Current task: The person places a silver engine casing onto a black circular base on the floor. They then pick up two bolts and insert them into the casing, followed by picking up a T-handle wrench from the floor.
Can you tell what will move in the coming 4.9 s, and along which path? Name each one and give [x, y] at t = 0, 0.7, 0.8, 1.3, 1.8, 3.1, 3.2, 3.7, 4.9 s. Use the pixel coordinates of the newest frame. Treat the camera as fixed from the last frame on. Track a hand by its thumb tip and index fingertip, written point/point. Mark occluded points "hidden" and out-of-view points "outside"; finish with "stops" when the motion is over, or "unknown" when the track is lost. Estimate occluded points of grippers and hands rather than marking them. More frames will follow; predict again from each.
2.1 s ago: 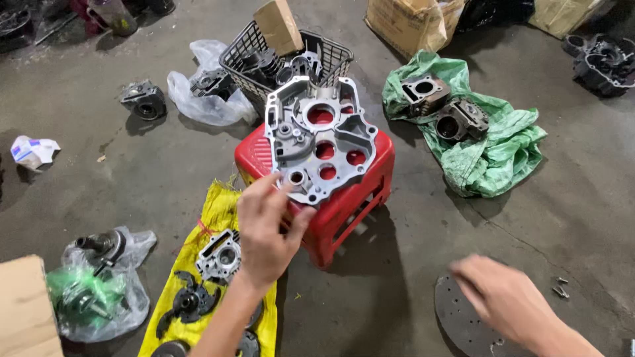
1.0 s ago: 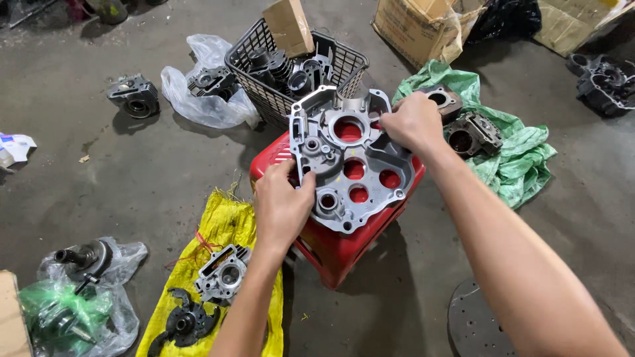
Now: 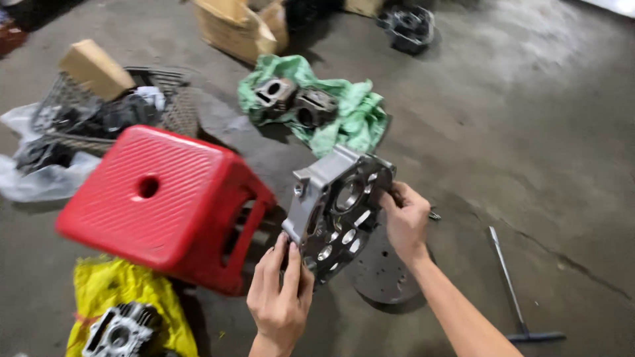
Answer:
silver engine casing: [337, 211] [380, 270] [378, 267] [371, 260] [368, 255] [362, 258] [362, 258] [362, 258] [374, 278]
left hand: [297, 262]/[293, 245] [348, 278]/[347, 264] [347, 275]/[347, 263] [340, 260]/[340, 252] [341, 257]/[336, 244] [278, 298]/[275, 293] [298, 316]/[299, 312] [323, 353]/[329, 356] [342, 356]/[344, 352]
right hand: [382, 196]/[382, 186] [413, 266]/[416, 264] [411, 265]/[414, 264] [402, 262]/[405, 260] [403, 247]/[407, 253] [404, 155]/[403, 150] [405, 175]/[402, 172] [414, 244]/[408, 245] [379, 227]/[376, 220]

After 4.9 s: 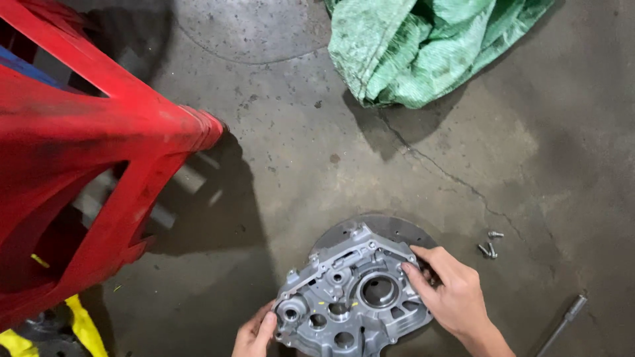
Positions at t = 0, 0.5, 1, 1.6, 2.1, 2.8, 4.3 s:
silver engine casing: [351, 297] [351, 305] [348, 307] [341, 296] [306, 283] [298, 275] [291, 275]
right hand: [407, 268]/[412, 251] [413, 294]/[416, 282] [406, 276]/[407, 259] [404, 265]/[407, 251] [388, 314]/[392, 297] [357, 322]/[373, 290] [347, 329]/[368, 292]

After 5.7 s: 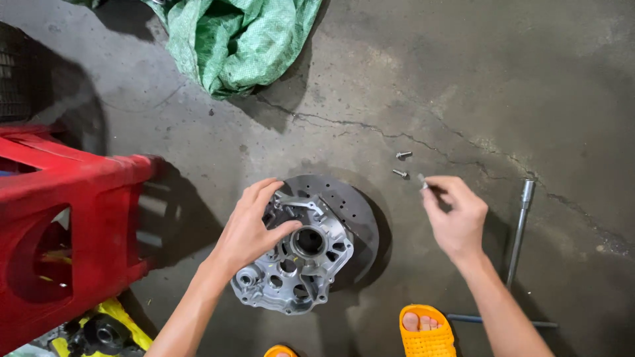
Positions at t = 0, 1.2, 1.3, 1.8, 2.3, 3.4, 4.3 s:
silver engine casing: [292, 255] [298, 265] [300, 265] [311, 270] [314, 273] [315, 275] [317, 278]
black perforated circular base plate: [317, 234] [323, 230] [324, 232] [328, 233] [329, 239] [333, 245] [334, 247]
small silver bolt: [423, 182] [350, 190] [345, 193] hidden hidden hidden hidden
left hand: [299, 228]/[279, 184] [299, 227]/[303, 217] [299, 232]/[304, 221] [301, 249]/[303, 236] [304, 271]/[307, 254] stops
right hand: [425, 190]/[424, 184] [354, 192]/[351, 187] [347, 194]/[344, 190] [336, 208]/[330, 209] [325, 218]/[323, 224] [328, 226]/[327, 234] [330, 229]/[326, 238]

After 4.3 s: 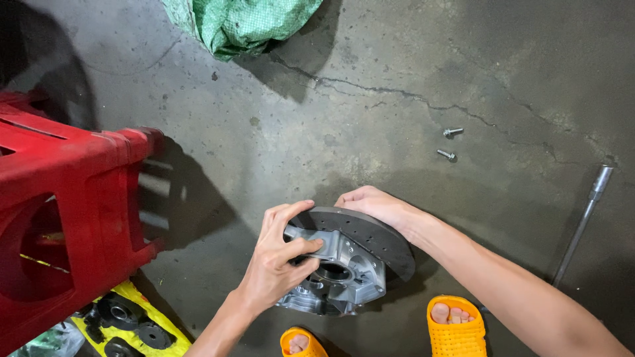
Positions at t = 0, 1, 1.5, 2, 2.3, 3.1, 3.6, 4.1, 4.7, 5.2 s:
silver engine casing: [329, 272] [333, 272] [336, 271] [338, 271] [340, 272] [343, 275] [341, 275] [340, 276] [322, 270] [311, 269]
black perforated circular base plate: [349, 236] [352, 236] [355, 236] [357, 236] [359, 236] [361, 240] [361, 239] [359, 239] [340, 237] [353, 228]
left hand: [314, 261]/[320, 248] [316, 260]/[323, 248] [321, 261]/[326, 249] [323, 262]/[329, 249] [323, 265]/[330, 251] [325, 270]/[333, 256] [324, 270]/[331, 256] [323, 266]/[331, 256] [301, 277]/[299, 263] [329, 243]/[328, 237]
right hand: [344, 209]/[338, 220] [350, 212]/[356, 222] [348, 212]/[358, 222] [355, 218]/[363, 223] [357, 215]/[368, 223] [349, 219]/[357, 232] [355, 219]/[360, 229] [348, 221]/[362, 228] [332, 214]/[343, 228] [374, 199]/[364, 205]

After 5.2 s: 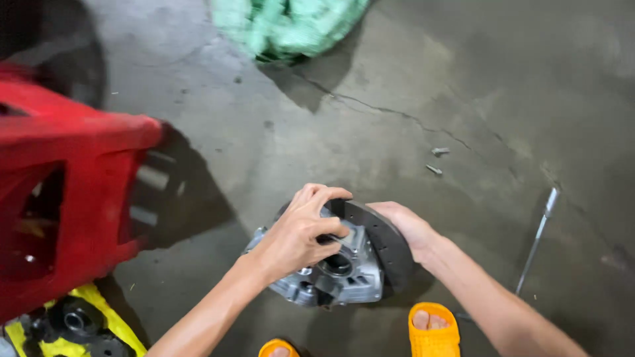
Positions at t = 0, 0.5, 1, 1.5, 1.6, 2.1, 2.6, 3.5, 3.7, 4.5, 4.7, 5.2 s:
silver engine casing: [322, 266] [334, 261] [335, 257] [333, 255] [333, 255] [332, 256] [332, 257] [335, 257] [334, 257] [331, 258] stops
black perforated circular base plate: [355, 236] [381, 229] stops
left hand: [340, 243]/[341, 236] [341, 252]/[344, 242] [346, 246]/[347, 237] [342, 239]/[348, 231] [344, 242]/[348, 234] [344, 240]/[351, 232] [343, 243]/[350, 233] [348, 261]/[351, 202] [348, 260]/[351, 203] [349, 265]/[353, 211] stops
right hand: [371, 215]/[362, 220] [366, 227]/[361, 233] [366, 225]/[363, 229] [366, 223]/[364, 227] [365, 224]/[362, 227] [365, 222]/[364, 227] [363, 222]/[362, 227] [360, 225]/[356, 230] [357, 227]/[358, 234] [357, 220]/[347, 232] [354, 223]/[353, 234] [360, 223]/[356, 233]

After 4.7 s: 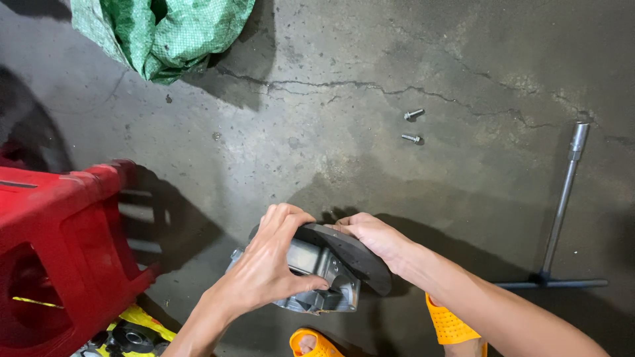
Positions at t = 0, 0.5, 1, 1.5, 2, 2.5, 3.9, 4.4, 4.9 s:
silver engine casing: [310, 274] [309, 274] [306, 279] [290, 279] [281, 267] [278, 275] [288, 201] [274, 180] [255, 167]
black perforated circular base plate: [334, 248] [334, 249] [331, 255] [304, 260] outside outside stops
left hand: [321, 287]/[314, 229] [323, 287]/[315, 229] [322, 291]/[312, 232] [313, 277]/[296, 217] [300, 227]/[276, 177] [222, 260]/[202, 235] [265, 216]/[247, 195] [241, 203]/[250, 195] [212, 190]/[225, 184]
right hand: [331, 228]/[333, 240] [338, 227]/[334, 239] [332, 231]/[331, 241] [335, 205]/[335, 221] [311, 205]/[317, 181] [382, 228]/[385, 203] [392, 111]/[407, 90] [382, 123]/[393, 103] [375, 139]/[388, 131]

